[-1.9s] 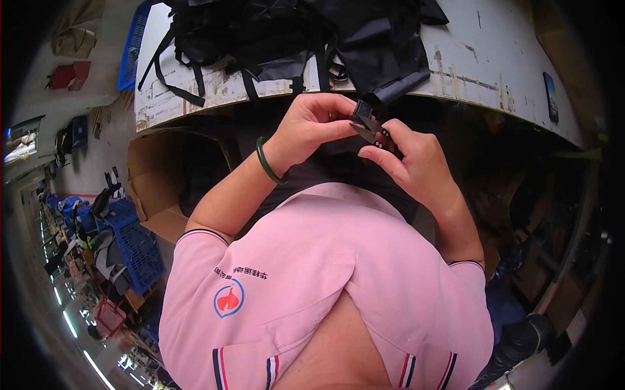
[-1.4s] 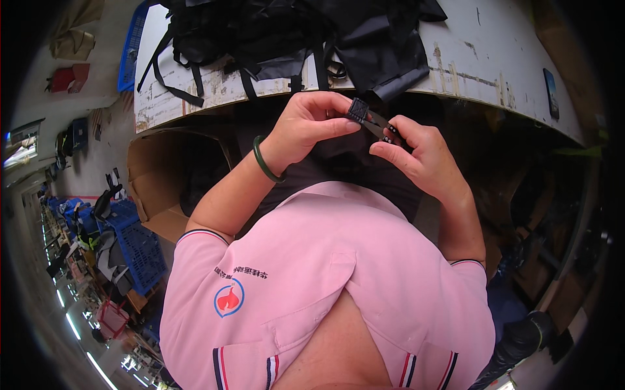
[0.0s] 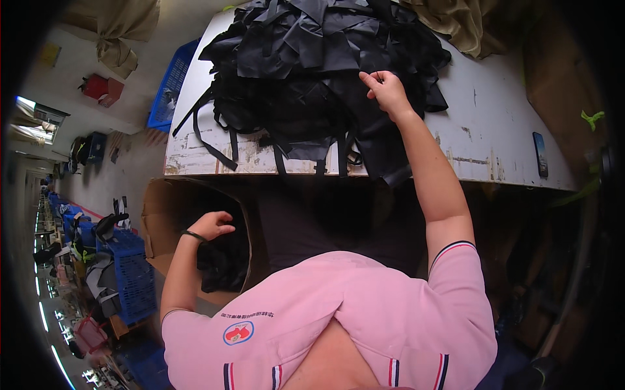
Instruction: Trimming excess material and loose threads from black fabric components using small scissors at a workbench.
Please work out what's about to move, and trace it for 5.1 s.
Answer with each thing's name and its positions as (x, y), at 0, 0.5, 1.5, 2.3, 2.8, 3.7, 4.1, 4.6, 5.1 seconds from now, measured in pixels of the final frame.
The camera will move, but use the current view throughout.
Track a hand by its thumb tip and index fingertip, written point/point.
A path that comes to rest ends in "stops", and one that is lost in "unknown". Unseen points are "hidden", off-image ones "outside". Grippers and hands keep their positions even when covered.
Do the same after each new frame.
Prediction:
small black thread snips: (378, 78) (383, 184) (431, 190) (418, 188) (409, 194) (408, 175) (393, 179) (396, 187) (375, 198)
black fabric piece with strap: (334, 47) (351, 88) (376, 149) (368, 193) (371, 200) (371, 196) (369, 203) (352, 191) (357, 193)
left hand: (233, 230)/(230, 220) (326, 105)/(314, 86) (354, 176)/(358, 153) (370, 203)/(372, 165) (358, 202)/(365, 177) (368, 198)/(370, 186) (364, 201)/(366, 195) (351, 183)/(351, 174) (358, 191)/(359, 183)
right hand: (360, 77)/(368, 82) (362, 190)/(372, 190) (392, 190)/(403, 176) (379, 190)/(395, 187) (381, 201)/(387, 188) (379, 181)/(379, 176) (377, 186)/(374, 183) (384, 196)/(380, 195) (359, 207)/(366, 211)

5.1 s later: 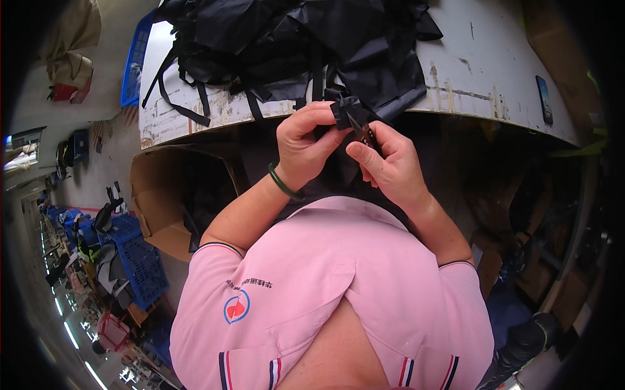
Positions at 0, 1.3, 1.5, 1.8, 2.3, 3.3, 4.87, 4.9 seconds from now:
small black thread snips: (366, 136) (368, 139) (369, 138) (374, 139) (382, 154) (381, 177) (384, 150) (384, 151)
black fabric piece with strap: (344, 132) (348, 138) (349, 138) (351, 142) (349, 162) (333, 190) (349, 157) (349, 157)
left hand: (345, 130)/(344, 119) (346, 137)/(349, 129) (346, 136)/(350, 130) (350, 141)/(353, 132) (344, 154)/(350, 144) (332, 177)/(343, 174) (352, 145)/(356, 133) (352, 146)/(356, 134)
right hand: (348, 148)/(357, 152) (351, 151)/(361, 157) (351, 149)/(362, 155) (357, 149)/(364, 158) (365, 168)/(384, 165) (373, 198)/(391, 183) (369, 169)/(390, 161) (369, 169)/(390, 162)

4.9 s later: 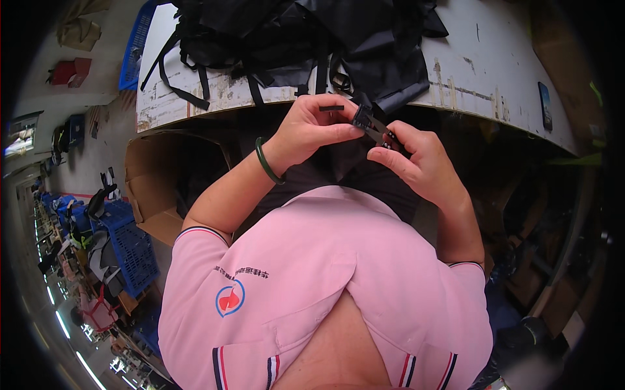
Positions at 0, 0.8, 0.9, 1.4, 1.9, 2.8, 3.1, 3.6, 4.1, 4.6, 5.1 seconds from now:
small black thread snips: (388, 139) (406, 76) (404, 38) outside (374, 180) (378, 120) (372, 127) (493, 65) (428, 84) (429, 86) (414, 108)
black fabric piece with strap: (353, 141) (249, 168) (214, 196) (206, 203) hidden hidden hidden hidden hidden hidden hidden
black fabric piece with strap: hidden outside outside outside (349, 28) (316, 42) (315, 55) (416, 103) (363, 77) (368, 91) (363, 106)
left hand: (355, 132)/(360, 120) (200, 181)/(197, 176) (195, 210)/(192, 203) (228, 100)/(228, 88) (328, 7)/(328, 7) outside outside (402, 130)/(409, 116) (346, 82)/(354, 70) (377, 117)/(380, 60) (361, 118)/(357, 104)
right hand: (372, 157)/(393, 151) (395, 83)/(407, 81) (388, 39)/(397, 43) outside (363, 191)/(367, 187) (374, 114)/(356, 113) (354, 141)/(355, 131) (466, 41)/(463, 34) (398, 90)/(406, 88) (391, 92)/(399, 86) (383, 115)/(391, 95)

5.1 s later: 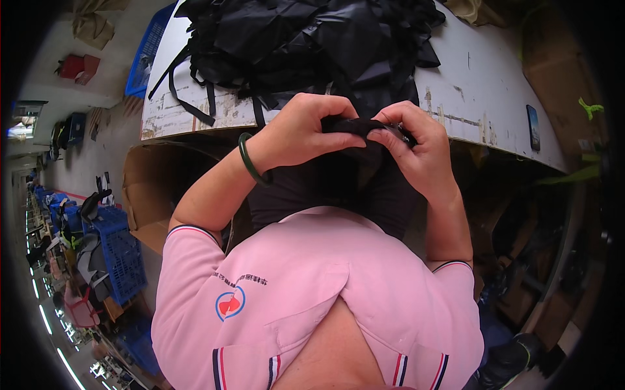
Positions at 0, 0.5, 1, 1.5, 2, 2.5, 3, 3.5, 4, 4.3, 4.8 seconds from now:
small black thread snips: (403, 135) (395, 141) (405, 123) (394, 124) (398, 121) (359, 142) (364, 142) (367, 143) (376, 156) (376, 162) (378, 175)
black fabric piece with strap: (359, 132) (347, 176) (363, 148) (358, 148) (353, 136) (341, 132) (340, 139) (347, 144) (346, 161) (348, 172) (340, 190)
left hand: (357, 143)/(354, 130) (371, 166)/(380, 170) (364, 149)/(361, 131) (355, 139)/(355, 132) (344, 136)/(341, 127) (343, 132)/(341, 125) (346, 140)/(344, 132) (349, 146)/(347, 138) (342, 156)/(345, 146) (345, 167)/(349, 159) (338, 175)/(347, 169)
right hand: (376, 140)/(384, 123) (360, 159)/(364, 152) (375, 129)/(380, 126) (376, 127)/(371, 125) (379, 124)/(381, 121) (347, 152)/(351, 162) (347, 150)/(358, 160) (351, 150)/(360, 162) (362, 170)/(380, 170) (363, 176)/(383, 171) (368, 187)/(381, 186)

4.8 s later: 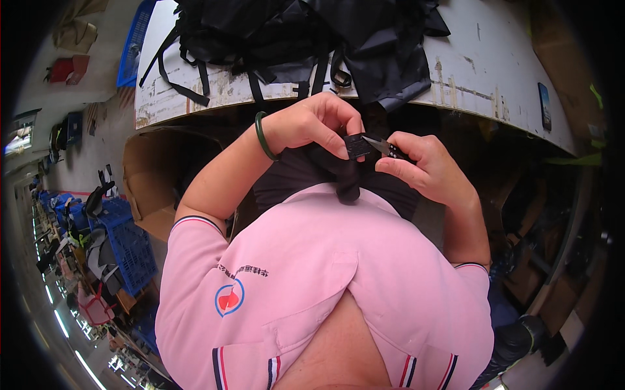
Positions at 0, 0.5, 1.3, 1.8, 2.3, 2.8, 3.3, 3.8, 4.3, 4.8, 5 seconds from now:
small black thread snips: (390, 150) (378, 168) (389, 148) (387, 127) (385, 131) (404, 82) outside (390, 54) (385, 51) (383, 76) (351, 132)
black fabric piece with strap: (348, 169) (331, 184) (338, 181) (357, 133) (355, 140) (270, 129) (207, 200) hidden hidden hidden hidden
black fabric piece with strap: hidden hidden hidden hidden hidden hidden outside outside (349, 31) (353, 87) (356, 99)
left hand: (345, 151)/(355, 144) (336, 172)/(348, 169) (344, 164)/(353, 159) (359, 121)/(363, 112) (361, 128)/(366, 119) (225, 139)/(224, 132) (216, 120)/(211, 104) (269, 29)/(271, 25) (300, 43)/(301, 38) (306, 71)/(317, 61) (360, 90)/(366, 69)
right hand: (379, 164)/(393, 162) (375, 189)/(389, 175) (380, 175)/(396, 164) (371, 146)/(394, 135) (372, 148)/(394, 141) (392, 92)/(403, 95) outside/(328, 1) (373, 50)/(367, 62) (371, 43)/(358, 48) (361, 70)/(356, 48) (344, 128)/(327, 110)

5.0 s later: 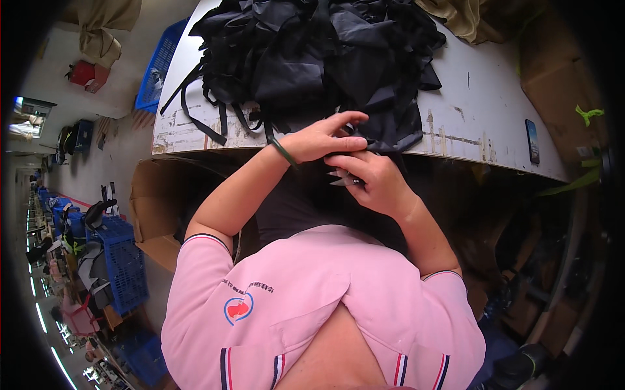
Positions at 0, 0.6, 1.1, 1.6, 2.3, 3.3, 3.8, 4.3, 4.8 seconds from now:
small black thread snips: (352, 179) (480, 169) (410, 134) (397, 143) (388, 149) (398, 143) (395, 145) (393, 140) (364, 164)
black fabric piece with strap: (356, 151) (381, 153) (348, 126) (350, 151) (349, 158) (361, 163) (357, 168) (346, 156) (347, 156)
left hand: (360, 144)/(366, 124) (358, 144)/(379, 133) (321, 131)/(328, 121) (358, 168)/(358, 120) (348, 166)/(344, 149) (367, 167)/(363, 153) (356, 162)/(358, 153) (341, 147)/(340, 142) (348, 157)/(347, 148)
right hand: (346, 176)/(333, 160) (466, 154)/(449, 141) (375, 143)/(382, 142) (371, 143)/(372, 146) (365, 158)/(370, 141) (373, 148)/(377, 144) (378, 149)/(371, 147) (381, 151)/(380, 150) (349, 173)/(357, 181)

